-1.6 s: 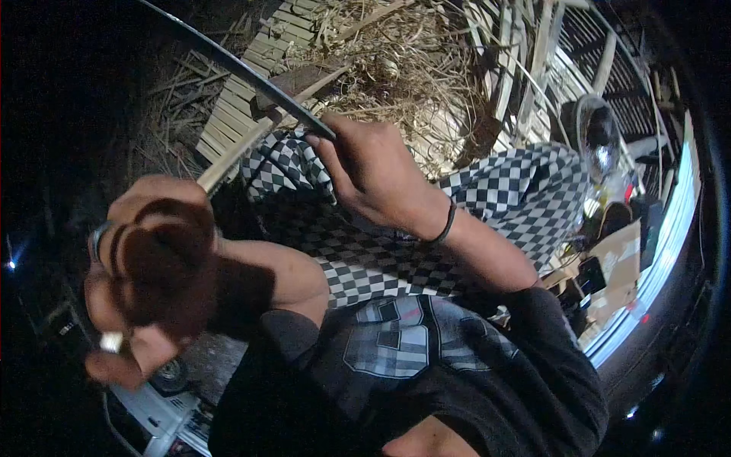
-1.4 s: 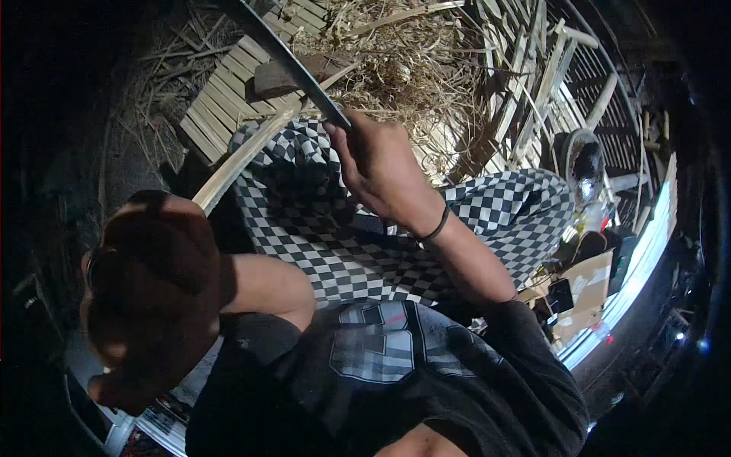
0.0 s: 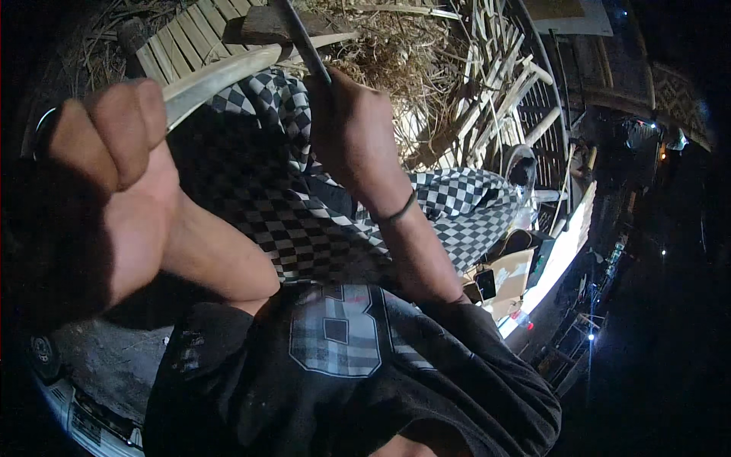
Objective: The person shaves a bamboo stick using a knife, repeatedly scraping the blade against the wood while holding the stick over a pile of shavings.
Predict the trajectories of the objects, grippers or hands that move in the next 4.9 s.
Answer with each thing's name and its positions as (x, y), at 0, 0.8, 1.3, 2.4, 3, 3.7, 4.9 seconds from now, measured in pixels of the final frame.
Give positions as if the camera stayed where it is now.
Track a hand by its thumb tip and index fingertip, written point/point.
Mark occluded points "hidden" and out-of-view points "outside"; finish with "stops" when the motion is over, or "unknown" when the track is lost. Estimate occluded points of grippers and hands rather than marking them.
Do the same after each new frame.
long metal knife: (303, 43) (303, 22) (316, 23) (323, 5) (313, 8) (341, 8) (293, 24)
tapered bamboo stick: (206, 87) (224, 76) (238, 74) (242, 71) (224, 69) (227, 63) (264, 90)
left hand: (50, 300)/(82, 214) (66, 367)/(94, 235) (38, 289)/(97, 186) (43, 323)/(126, 237) (26, 279)/(93, 207) (24, 261)/(97, 209) (136, 441)/(178, 272)
right hand: (317, 89)/(318, 95) (327, 79)/(330, 87) (334, 82)/(337, 87) (341, 82)/(346, 83) (337, 68)/(343, 69) (354, 59)/(356, 67) (333, 101)/(340, 101)

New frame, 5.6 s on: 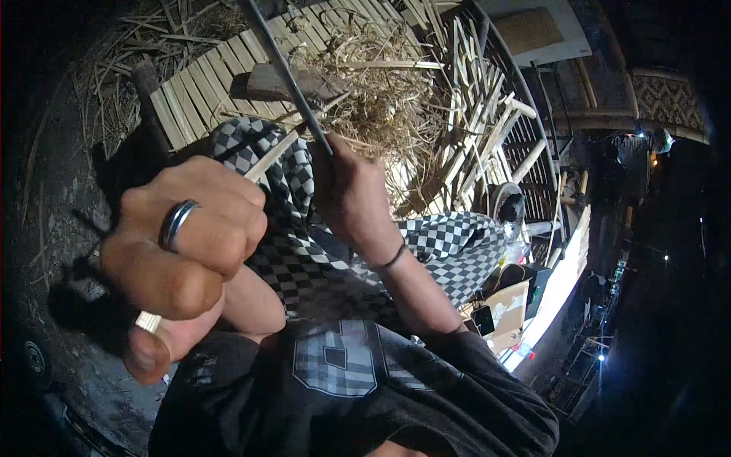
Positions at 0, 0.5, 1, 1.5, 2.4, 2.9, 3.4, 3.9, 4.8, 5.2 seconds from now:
long metal knife: (289, 85) (334, 72) (309, 73) (304, 78) (347, 78) (344, 79) (314, 88) (309, 90) (287, 102) (310, 81)
tapered bamboo stick: (265, 163) (266, 150) (259, 149) (250, 167) (273, 145) (279, 148) (282, 162) (280, 172) stops
left hand: (143, 375)/(199, 290) (124, 362)/(190, 272) (115, 344)/(181, 275) (137, 403)/(175, 303) (130, 338)/(187, 267) (136, 352)/(209, 278) (193, 385)/(219, 287) (196, 364)/(206, 277) (224, 357)/(212, 283) (218, 385)/(220, 296)
right hand: (320, 148)/(323, 156) (338, 130)/(343, 134) (336, 136)/(338, 142) (327, 129)/(332, 138) (358, 123)/(362, 127) (356, 127)/(358, 130) (347, 163)/(351, 166) (343, 160)/(347, 162) (340, 162)/(343, 162) (343, 151)/(346, 153)

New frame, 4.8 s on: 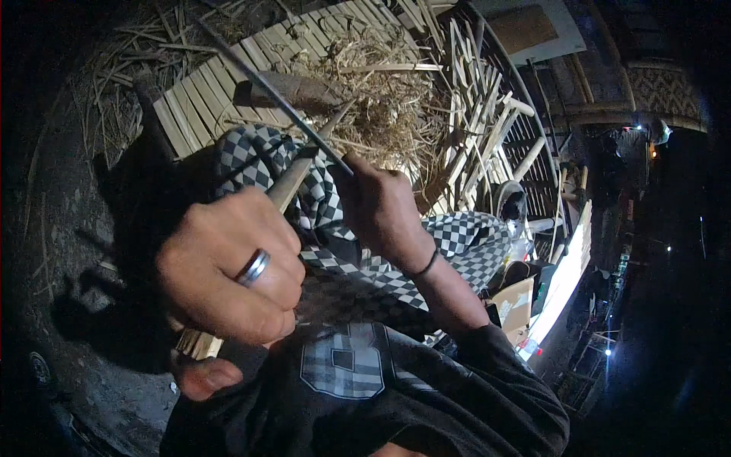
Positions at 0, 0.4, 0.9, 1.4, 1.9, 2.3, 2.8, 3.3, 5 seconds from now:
long metal knife: (286, 109) (307, 86) (296, 93) (321, 88) (313, 92) (366, 102) (324, 90) (313, 92) (311, 67)
tapered bamboo stick: (284, 187) (288, 184) (294, 188) (290, 174) (284, 178) (293, 172) (305, 182) (291, 179) (283, 167)
left hand: (247, 367)/(225, 294) (242, 396)/(235, 307) (253, 391)/(247, 318) (221, 374)/(235, 300) (232, 386)/(256, 322) (235, 385)/(267, 327) (268, 389)/(285, 327) (267, 380)/(228, 304) (178, 355)/(220, 275)
right hand: (341, 165)/(344, 165) (343, 154)/(347, 156) (340, 165)/(342, 162) (347, 144)/(352, 146) (347, 153)/(350, 153) (378, 151)/(383, 158) (350, 160)/(351, 159) (342, 156)/(343, 157) (341, 146)/(337, 142)

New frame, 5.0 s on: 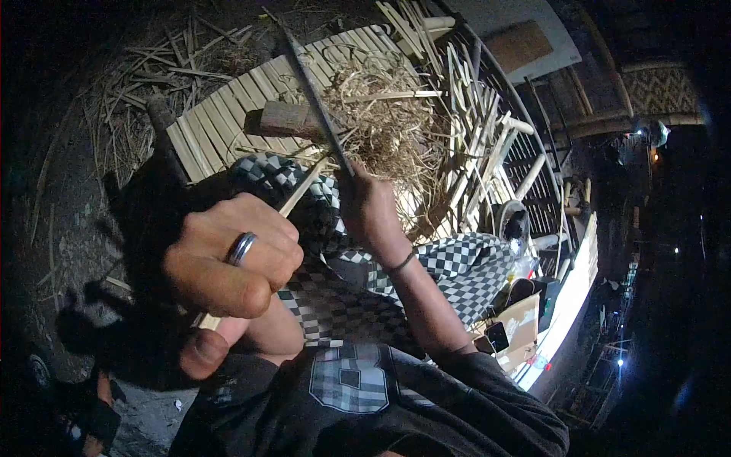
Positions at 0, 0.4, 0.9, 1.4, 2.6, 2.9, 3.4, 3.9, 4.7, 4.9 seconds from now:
long metal knife: (315, 103) (308, 119) (297, 120) (328, 109) (304, 118) (325, 118) (296, 117) (278, 120) (303, 114) (324, 110)
tapered bamboo stick: (295, 198) (275, 196) (263, 202) (279, 186) (273, 196) (279, 196) (265, 182) (244, 186) (261, 183) (261, 177)
left hand: (205, 346)/(239, 287) (195, 358)/(230, 293) (190, 331)/(229, 280) (171, 331)/(223, 281) (158, 326)/(207, 283) (175, 342)/(220, 287) (123, 291)/(195, 266) (100, 262)/(161, 250) (117, 281)/(184, 261) (111, 266)/(179, 251)
right hand: (345, 176)/(341, 173) (329, 192)/(325, 180) (342, 187)/(343, 186) (340, 164)/(343, 172) (338, 173)/(340, 173) (353, 174)/(354, 175) (328, 176)/(331, 169) (326, 180)/(326, 165) (336, 167)/(339, 164) (347, 160)/(349, 158)

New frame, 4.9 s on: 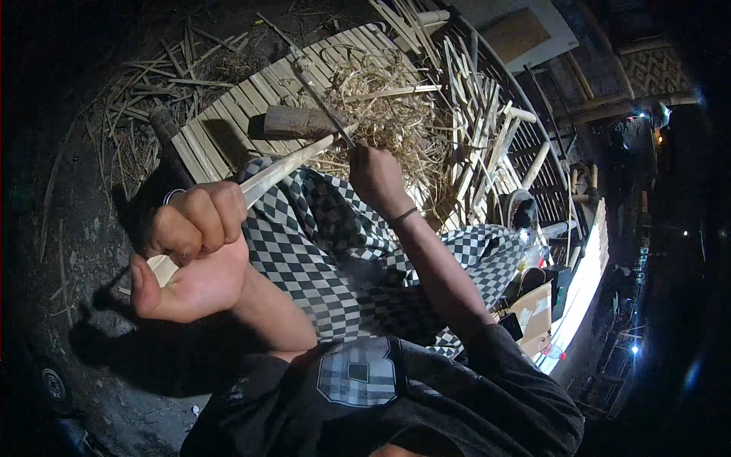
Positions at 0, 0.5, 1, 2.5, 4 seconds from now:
long metal knife: (327, 110) (358, 122) (275, 125) (310, 119) (273, 123)
tapered bamboo stick: (265, 181) (247, 183) (286, 186) (286, 182) (256, 182)
left hand: (122, 276)/(188, 258) (101, 258)/(160, 241) (145, 316)/(218, 270) (145, 315)/(211, 266) (102, 240)/(176, 249)
right hand: (353, 158)/(355, 156) (372, 159)/(375, 162) (331, 211)/(335, 192) (350, 168)/(351, 168) (334, 201)/(336, 181)

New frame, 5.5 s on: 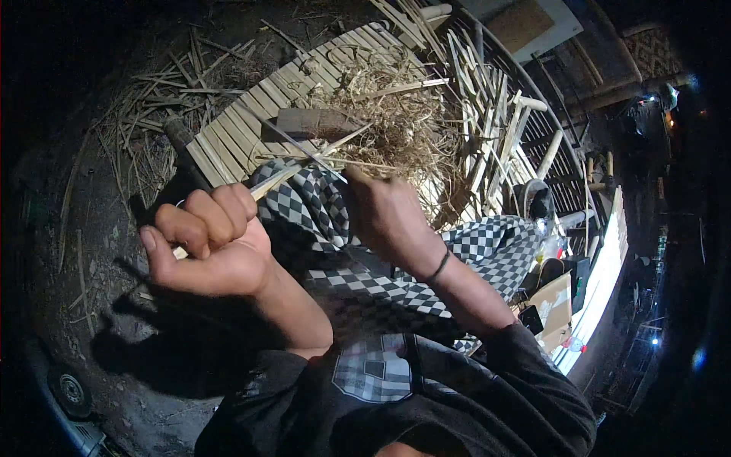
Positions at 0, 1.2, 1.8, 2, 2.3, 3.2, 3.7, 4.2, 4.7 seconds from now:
long metal knife: (306, 153) (327, 120) (336, 138) (358, 111) (310, 132) (354, 109) (353, 114) (356, 117) (376, 121)
tapered bamboo stick: (267, 186) (274, 180) (271, 183) (285, 177) (300, 183) (302, 176) (293, 179) (294, 183) (295, 168)
left hand: (137, 230)/(198, 243) (140, 233)/(196, 252) (133, 243)/(190, 257) (149, 248)/(211, 254) (208, 291)/(244, 276) (181, 267)/(230, 265) (201, 285)/(230, 273) (204, 293)/(236, 279) (170, 290)/(227, 264)
right hand: (356, 185)/(358, 181) (367, 166)/(368, 162) (368, 172)/(367, 159) (393, 158)/(393, 156) (371, 193)/(366, 184) (386, 157)/(387, 157) (386, 158)/(387, 158) (388, 160)/(389, 160) (392, 167)/(397, 172)

